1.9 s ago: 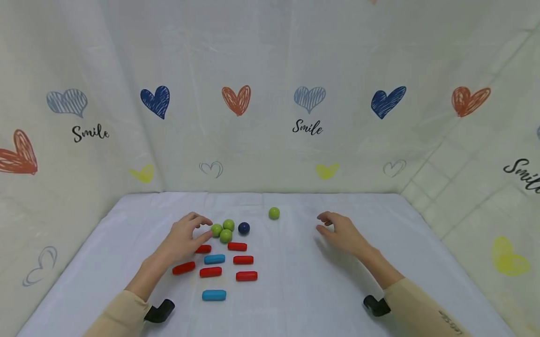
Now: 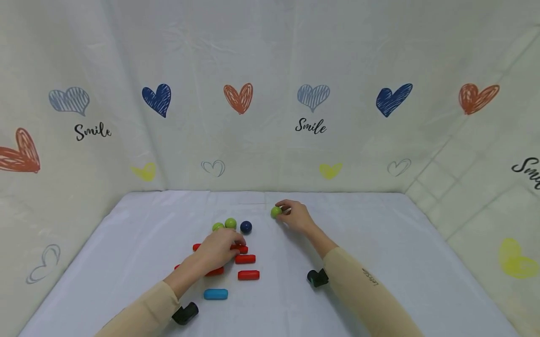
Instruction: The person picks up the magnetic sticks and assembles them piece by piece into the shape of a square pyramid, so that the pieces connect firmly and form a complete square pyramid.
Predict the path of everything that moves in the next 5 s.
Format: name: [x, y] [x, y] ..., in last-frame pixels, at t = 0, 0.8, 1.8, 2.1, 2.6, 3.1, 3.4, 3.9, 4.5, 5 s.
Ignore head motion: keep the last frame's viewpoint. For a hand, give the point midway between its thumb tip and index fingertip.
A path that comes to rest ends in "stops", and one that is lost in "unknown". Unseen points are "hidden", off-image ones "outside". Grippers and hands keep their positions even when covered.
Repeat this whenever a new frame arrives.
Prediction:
green magnetic ball: [276, 213] [281, 221] [288, 232] [290, 235] [291, 238] [290, 240] stops
red magnetic stick: [240, 249] [246, 242] [258, 240] [263, 241] [268, 241] [273, 242] [275, 242] stops
left hand: [250, 251] [255, 243] [268, 241] [273, 242] [279, 243] [283, 243] [286, 243] [285, 241] [268, 234] [243, 225]
right hand: [284, 213] [289, 222] [295, 233] [298, 235] [299, 238] [298, 240] stops

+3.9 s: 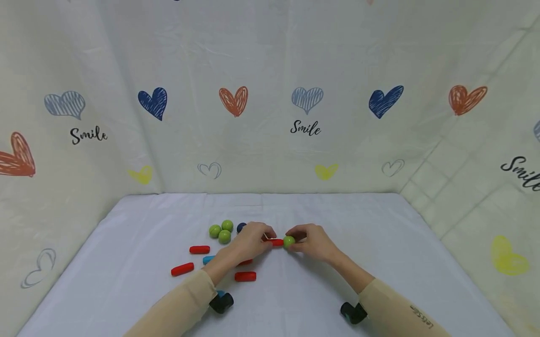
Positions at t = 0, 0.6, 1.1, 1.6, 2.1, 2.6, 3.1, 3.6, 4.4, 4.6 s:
green magnetic ball: [214, 231] [214, 231] [214, 231] [214, 231] [216, 231] [214, 232] [213, 230] [214, 227] [238, 231] [242, 234]
left hand: [282, 242] [264, 235] [240, 226] [222, 222] [222, 228] [221, 231] [221, 229] [223, 227] [247, 232] [252, 235]

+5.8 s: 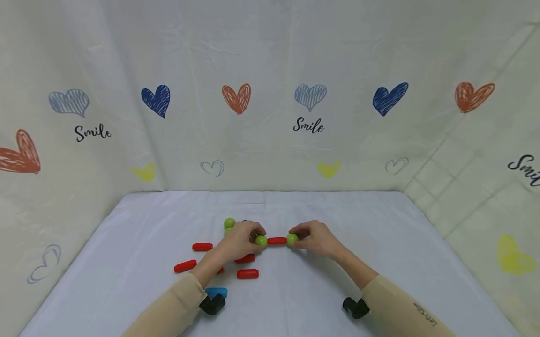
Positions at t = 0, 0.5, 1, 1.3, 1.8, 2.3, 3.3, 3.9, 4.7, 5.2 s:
green magnetic ball: [292, 241] [292, 241] [294, 245] [296, 247] [298, 251] [300, 256] [296, 262] [295, 266] stops
red magnetic stick: [277, 241] [277, 241] [277, 242] [277, 243] [285, 243] [287, 244] [287, 248] [289, 251] stops
green magnetic ball: [262, 242] [261, 242] [262, 243] [261, 243] [270, 238] [277, 235] [280, 235] [283, 237] stops
red magnetic stick: [246, 258] [246, 258] [246, 258] [246, 258] [246, 258] [246, 258] [247, 257] [256, 252] [269, 242] [271, 239]
left hand: [271, 242] [271, 242] [270, 240] [265, 245] [259, 256] [256, 260] [257, 259] [266, 253] [278, 244] [280, 240]
right hand: [298, 242] [293, 235] [283, 237] [284, 240] [292, 241] [295, 239] [289, 239] [292, 241] stops

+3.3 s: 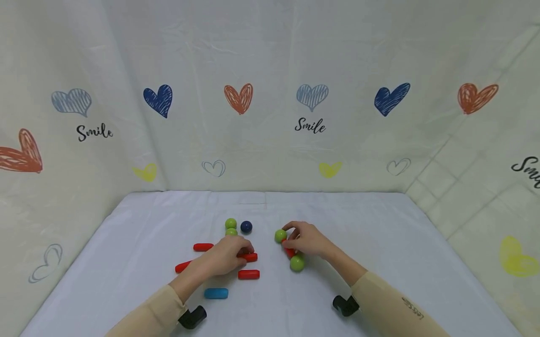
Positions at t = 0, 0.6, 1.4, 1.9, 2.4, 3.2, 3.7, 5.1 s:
red magnetic stick: [248, 257] [257, 252] [270, 243] [272, 239] stops
left hand: [258, 259] [267, 253] [279, 245] [282, 241] [281, 239] [271, 232] [255, 223] [238, 237]

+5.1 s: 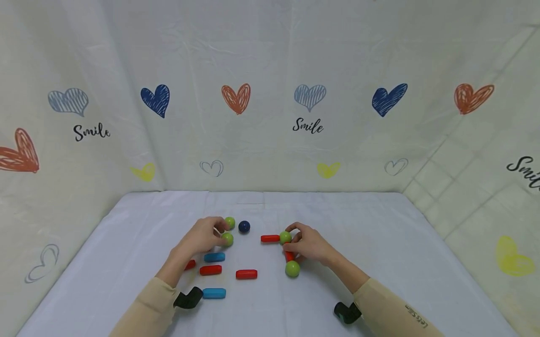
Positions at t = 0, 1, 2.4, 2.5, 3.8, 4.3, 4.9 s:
green magnetic ball: [285, 238] [285, 238] [285, 238] [285, 238] [291, 240] [294, 241] [301, 247]
red magnetic stick: [270, 239] [270, 239] [269, 239] [269, 239] [275, 239] [280, 238] [288, 238]
green magnetic ball: [227, 240] [239, 240] [254, 240] [254, 240] [260, 237] [265, 235] [276, 230]
left hand: [236, 237] [247, 241] [263, 241] [263, 241] [257, 263] [258, 273] [259, 277]
right hand: [291, 242] [291, 242] [291, 243] [291, 243] [293, 239] [298, 242] [306, 247]

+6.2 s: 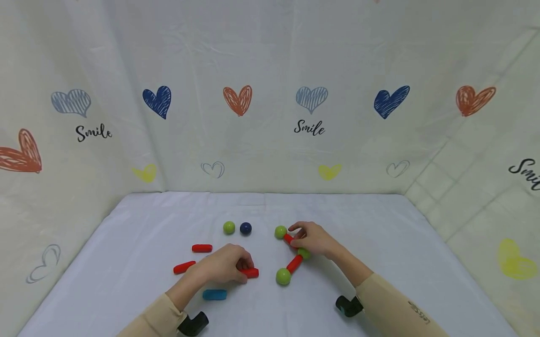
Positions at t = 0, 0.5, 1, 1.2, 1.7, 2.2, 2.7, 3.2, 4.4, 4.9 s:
green magnetic ball: [283, 276] [279, 277] [272, 274] [269, 272] [266, 270] stops
red magnetic stick: [294, 263] [293, 268] [289, 269] [286, 269] [283, 268] stops
green magnetic ball: [304, 253] [306, 259] [305, 264] [303, 266] [300, 267] stops
red magnetic stick: [291, 242] [296, 244] [298, 248] [298, 249] [296, 250] stops
green magnetic ball: [281, 232] [288, 234] [292, 235] stops
red magnetic stick: [249, 273] [252, 265] [259, 254] [261, 251] [267, 245] [273, 241] stops
left hand: [257, 277] [261, 269] [269, 258] [271, 254] [277, 247] [282, 243] [286, 241] [285, 240] [249, 219] [243, 224]

